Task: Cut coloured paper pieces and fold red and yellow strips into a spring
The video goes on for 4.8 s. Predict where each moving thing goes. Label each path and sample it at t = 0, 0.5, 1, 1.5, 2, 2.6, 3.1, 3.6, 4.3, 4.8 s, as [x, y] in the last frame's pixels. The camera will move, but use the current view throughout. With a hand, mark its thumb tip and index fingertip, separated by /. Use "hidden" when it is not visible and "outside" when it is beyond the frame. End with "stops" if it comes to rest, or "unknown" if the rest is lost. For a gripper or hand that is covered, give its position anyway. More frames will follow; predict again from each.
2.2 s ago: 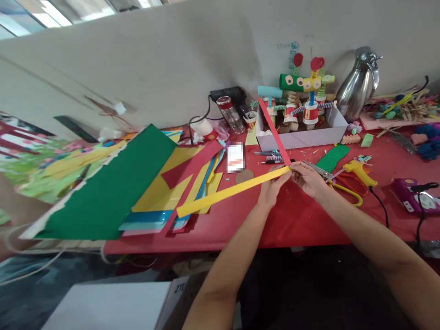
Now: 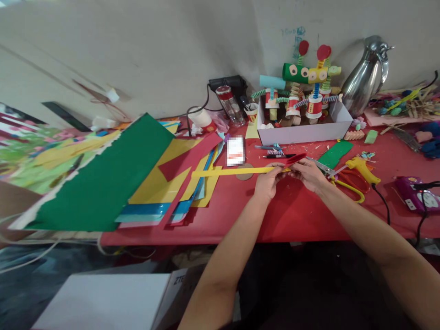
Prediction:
red and yellow paper strip spring: [287, 168] [287, 169] [288, 166] [289, 167] [288, 166] [287, 165] [289, 177] [288, 159] [288, 164] [287, 165]
right hand: [288, 166]/[289, 166] [286, 168]/[290, 166] [285, 168]/[289, 165] [286, 167]/[287, 165] [286, 167]/[287, 162] [286, 167]/[287, 163] [286, 174]/[292, 176] [291, 162]/[291, 163] stops

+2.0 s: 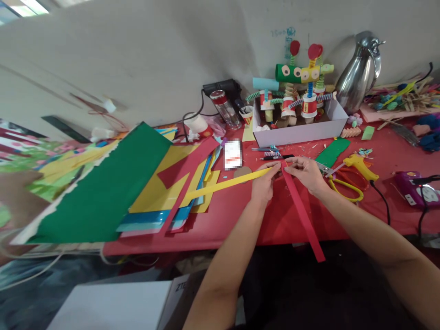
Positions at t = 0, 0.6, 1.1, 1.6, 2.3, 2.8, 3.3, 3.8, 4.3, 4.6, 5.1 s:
red and yellow paper strip spring: [285, 167] [284, 166] [286, 178] [284, 160] [284, 165] stops
right hand: [282, 169]/[284, 162] [283, 169]/[283, 164] [283, 175]/[289, 176] [286, 163]/[287, 164] [283, 167]/[286, 168] [283, 168]/[287, 166] [283, 168]/[286, 164] [283, 169]/[286, 165] [286, 168]/[287, 167] [284, 170]/[285, 167] [284, 168]/[284, 165]

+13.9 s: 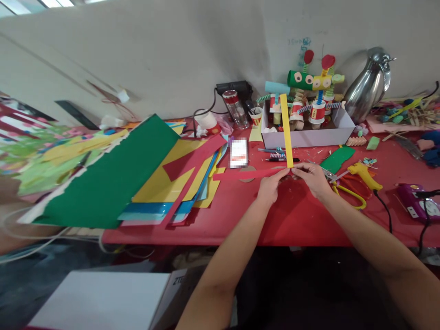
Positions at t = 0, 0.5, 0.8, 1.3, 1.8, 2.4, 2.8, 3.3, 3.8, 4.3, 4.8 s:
left hand: [290, 169]/[287, 169] [290, 170]/[285, 170] [289, 169]/[285, 170] [290, 170]/[287, 171] [289, 169]/[286, 170] [288, 167]/[286, 164] [287, 166]/[285, 164] [294, 175]/[288, 170] [299, 176]/[295, 167] [287, 168]/[285, 169] [290, 171]/[285, 168]
right hand: [290, 170]/[290, 171] [291, 171]/[291, 167] [291, 172]/[292, 169] [292, 170]/[293, 171] [290, 172]/[293, 170] [286, 173]/[290, 166] [287, 171]/[290, 165] [290, 175]/[291, 173] [297, 166]/[299, 164] [292, 170]/[293, 167] [290, 171]/[293, 169]

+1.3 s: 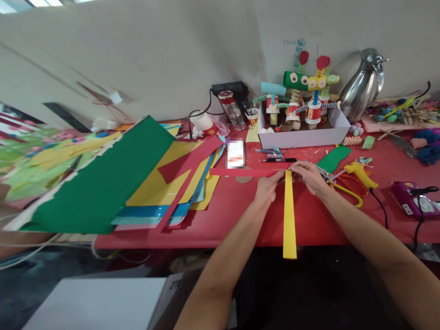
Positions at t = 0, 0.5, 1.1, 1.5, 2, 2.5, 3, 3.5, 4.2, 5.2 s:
left hand: [287, 170]/[284, 171] [286, 169]/[283, 170] [285, 167]/[282, 165] [284, 166]/[282, 164] [291, 175]/[285, 170] [295, 176]/[292, 167] [284, 168]/[282, 169] stops
right hand: [289, 170]/[290, 171] [287, 172]/[290, 170] [283, 174]/[287, 167] [284, 171]/[287, 165] [287, 175]/[288, 173] [293, 166]/[296, 164] [289, 170]/[290, 167] stops

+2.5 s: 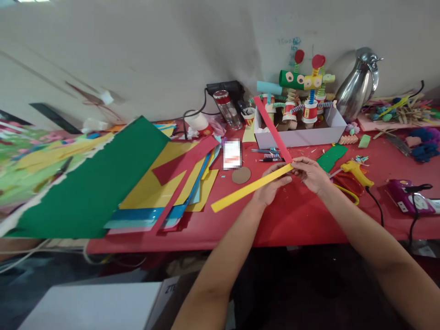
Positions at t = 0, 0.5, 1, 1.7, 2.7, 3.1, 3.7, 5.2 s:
red and yellow paper strip spring: [289, 166] [284, 169] [283, 170] [283, 172] [284, 170] [286, 170] [286, 172] [286, 165]
left hand: [292, 176]/[288, 166] [280, 168]/[278, 169] [283, 171]/[279, 168] [281, 172]/[277, 170] [282, 169]/[278, 167] [283, 169]/[280, 168] [285, 170]/[281, 168] [284, 166]/[282, 169]
right hand: [290, 165]/[292, 164] [285, 170]/[287, 167] [283, 171]/[286, 169] [284, 170]/[287, 169] [282, 173]/[284, 168] [282, 173]/[287, 173] [281, 173]/[288, 173] [286, 166]/[291, 167]

